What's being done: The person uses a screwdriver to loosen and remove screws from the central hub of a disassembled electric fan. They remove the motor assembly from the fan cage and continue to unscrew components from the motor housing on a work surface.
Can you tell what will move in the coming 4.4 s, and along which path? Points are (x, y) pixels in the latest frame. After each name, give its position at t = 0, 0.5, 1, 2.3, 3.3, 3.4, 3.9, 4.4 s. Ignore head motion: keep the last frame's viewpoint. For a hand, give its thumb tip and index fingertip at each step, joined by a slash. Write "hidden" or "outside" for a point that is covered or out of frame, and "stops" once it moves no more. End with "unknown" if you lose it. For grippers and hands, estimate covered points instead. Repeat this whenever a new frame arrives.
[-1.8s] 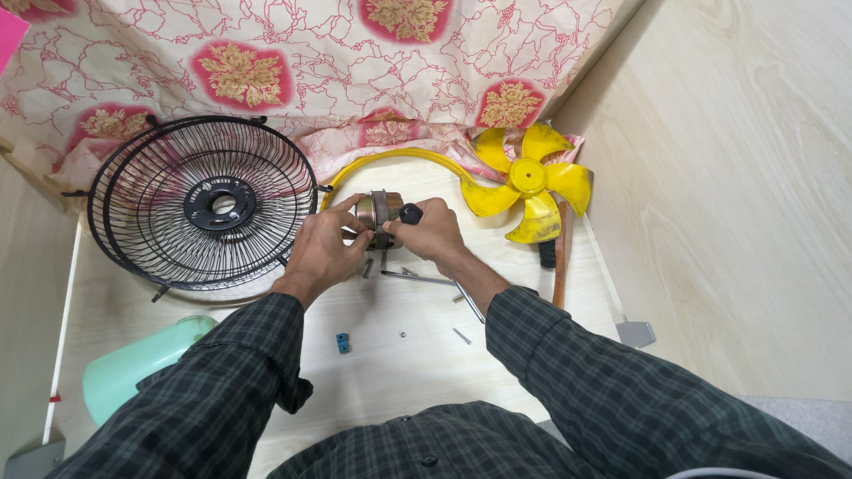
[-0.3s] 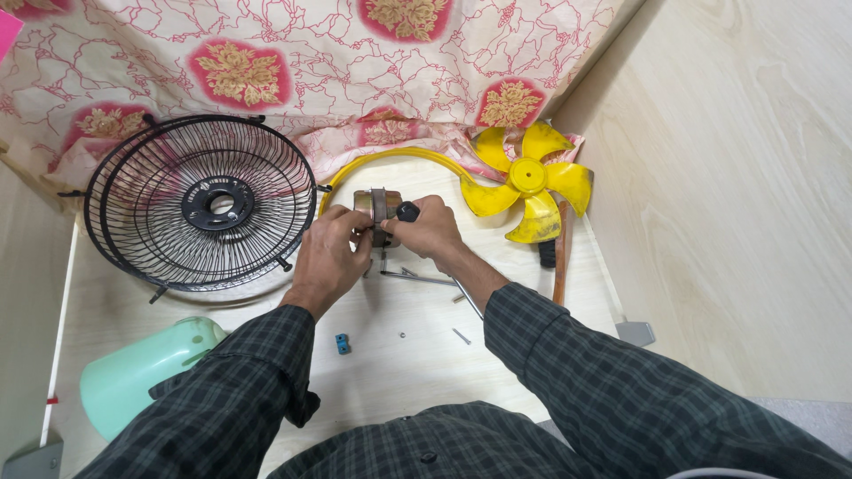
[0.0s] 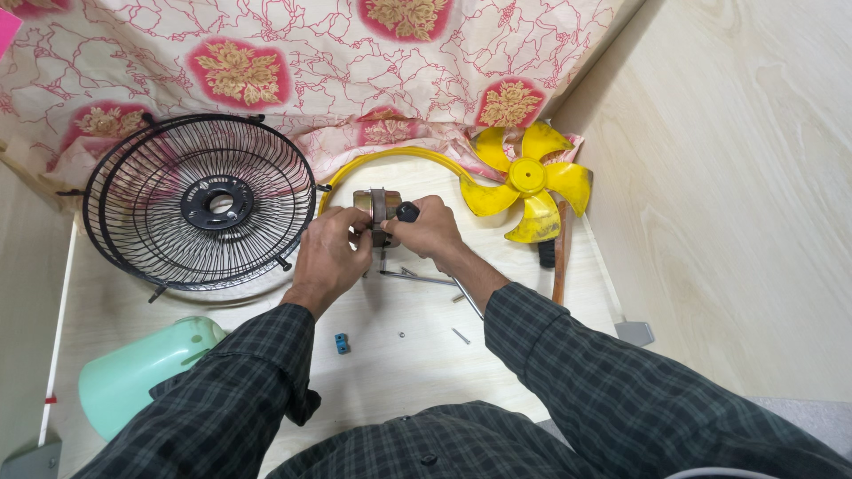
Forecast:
black-handled screwdriver: (410, 214) (410, 214) (410, 213) (411, 214) (476, 213) (474, 217) stops
right hand: (384, 227)/(397, 234) (384, 225)/(397, 234) (385, 226)/(399, 235) (385, 225)/(399, 233) (506, 192)/(504, 192) (504, 197)/(502, 199) (500, 200)/(497, 201) (499, 203)/(497, 203)

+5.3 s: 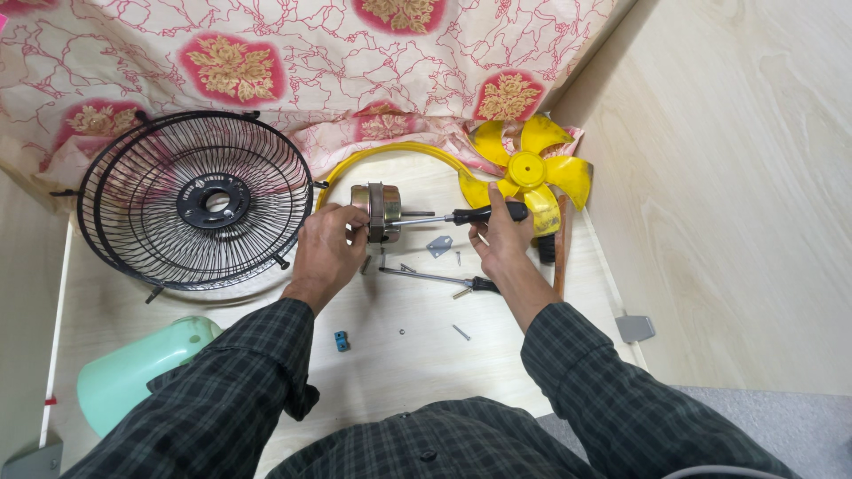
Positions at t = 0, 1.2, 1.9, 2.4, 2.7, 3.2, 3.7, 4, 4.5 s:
black-handled screwdriver: (467, 216) (464, 214) (462, 217) (465, 216) (473, 180) (407, 214) stops
right hand: (492, 191)/(504, 203) (483, 200)/(496, 197) (492, 195)/(503, 191) (505, 188)/(502, 189) (475, 121)/(481, 113) (382, 225)/(394, 230) (382, 218)/(392, 223) (382, 217)/(394, 222) (383, 222)/(391, 230)

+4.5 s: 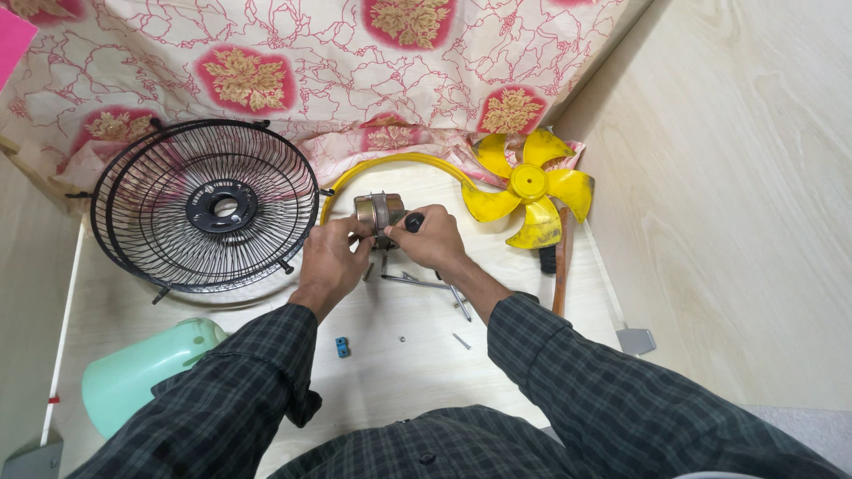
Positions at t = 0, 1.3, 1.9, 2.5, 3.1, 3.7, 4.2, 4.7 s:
left hand: (368, 241)/(367, 235) (367, 250)/(364, 253) stops

